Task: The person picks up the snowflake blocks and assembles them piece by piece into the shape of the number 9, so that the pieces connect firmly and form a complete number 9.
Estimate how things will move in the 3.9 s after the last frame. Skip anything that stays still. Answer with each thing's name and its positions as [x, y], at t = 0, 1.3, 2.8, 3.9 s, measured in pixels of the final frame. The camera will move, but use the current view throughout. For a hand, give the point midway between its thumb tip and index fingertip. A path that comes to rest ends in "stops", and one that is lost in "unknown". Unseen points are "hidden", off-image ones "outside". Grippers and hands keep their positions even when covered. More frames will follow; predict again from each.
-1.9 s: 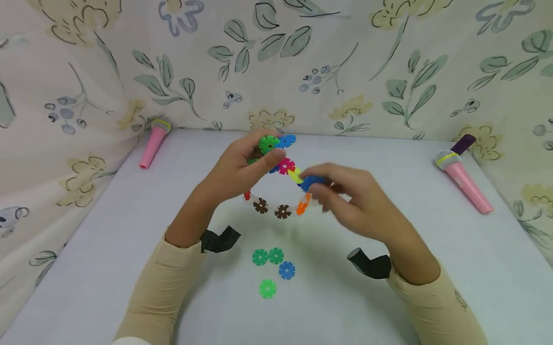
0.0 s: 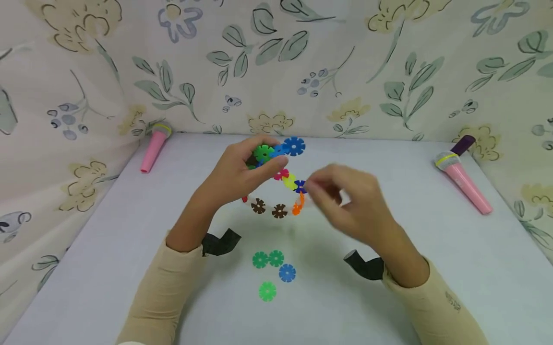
multicolored snowflake block assembly: [275, 180] [278, 195] [257, 186] [272, 195]
blue snowflake block: [294, 147] [311, 173] hidden [299, 245]
light green snowflake block: [268, 290] [268, 290] [268, 290] [312, 181]
left hand: [283, 158] [303, 178] [278, 166] [291, 173]
right hand: [288, 211] [311, 180] unknown

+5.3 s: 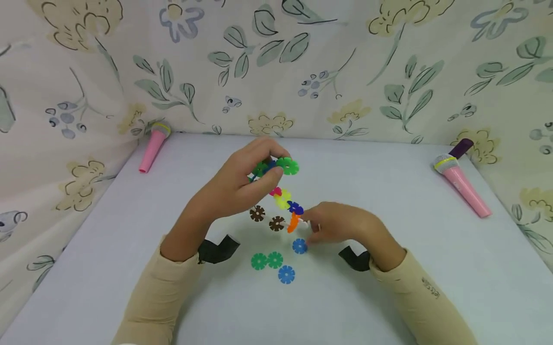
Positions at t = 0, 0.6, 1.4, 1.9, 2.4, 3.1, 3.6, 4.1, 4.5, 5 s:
multicolored snowflake block assembly: [272, 196] [269, 191] [290, 200] [287, 197] [260, 199] [259, 201] [256, 200] [262, 206] [265, 207] [261, 202]
blue snowflake block: [299, 246] [311, 208] [322, 184] [315, 178] [288, 164] [286, 157] [286, 157] [299, 169] stops
light green snowflake block: [288, 167] [284, 163] [309, 182] [304, 175] [270, 165] [269, 159] [269, 159] [280, 169] stops
green snowflake block: [275, 260] [275, 260] [275, 260] [275, 260] [275, 260] [275, 257] [307, 172] [318, 166] [316, 166] [309, 166]
left hand: [283, 167] [280, 164] [301, 185] [298, 180] [283, 171] [281, 163] [281, 163] [292, 173] [296, 175] [292, 172]
right hand: [305, 242] [308, 216] [323, 182] [320, 172] [284, 236] [270, 255] [306, 175] [318, 164] [317, 166] [309, 166]

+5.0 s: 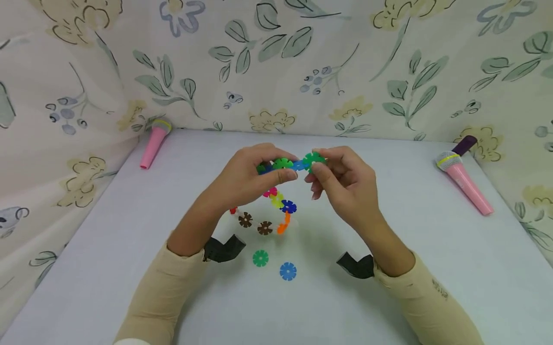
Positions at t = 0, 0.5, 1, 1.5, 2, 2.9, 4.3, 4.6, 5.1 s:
multicolored snowflake block assembly: [264, 199] [253, 189] [259, 187] [267, 182] [276, 198] [279, 203] [267, 189] [267, 195] [275, 200]
blue snowflake block: [300, 165] [279, 149] [279, 150] [271, 138] [291, 161] [296, 172] [273, 151] [275, 153] [278, 157]
light green snowflake block: [283, 165] [263, 150] [264, 153] [258, 146] [279, 162] hidden [262, 156] [264, 157] [272, 162]
green snowflake block: [314, 163] [291, 144] [292, 142] [280, 126] [311, 154] [317, 167] [284, 143] [285, 143] [295, 149]
blue snowflake block: [288, 271] [288, 271] [280, 275] [281, 246] [328, 173] [327, 179] [301, 150] [301, 150] [311, 157]
green snowflake block: [260, 258] [260, 258] [260, 258] [260, 258] [260, 258] [260, 258] [275, 275] [299, 216] [328, 169]
left hand: [294, 169] [276, 153] [276, 154] [271, 142] [295, 162] [305, 167] [285, 154] [290, 142] [297, 147]

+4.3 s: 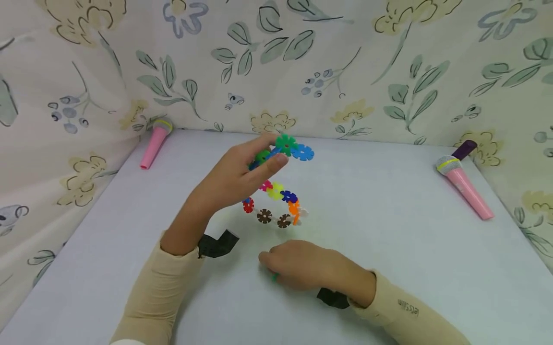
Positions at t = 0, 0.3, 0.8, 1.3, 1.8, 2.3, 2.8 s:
multicolored snowflake block assembly: [268, 191] [268, 197] [275, 202] [271, 204] [279, 205] [279, 208] [279, 210]
blue snowflake block: [274, 152] [276, 155] [279, 158] [282, 162] [284, 165] [285, 166] [288, 168]
light green snowflake block: [263, 157] [265, 158] [272, 164] hidden hidden hidden hidden
green snowflake block: [286, 145] [286, 145] [293, 151] [295, 156] [297, 158] [299, 159] [301, 161]
blue snowflake block: [302, 152] [302, 152] [312, 159] [311, 166] [312, 166] [315, 164] [318, 165]
green snowflake block: [274, 276] [299, 218] [328, 171] [327, 175] [328, 174] [332, 171] [332, 171]
left hand: [285, 156] [291, 144] [297, 149] [298, 154] [302, 157] [304, 160] [306, 161]
right hand: [273, 278] [296, 222] [334, 171] [331, 174] [330, 171] [335, 164] [336, 167]

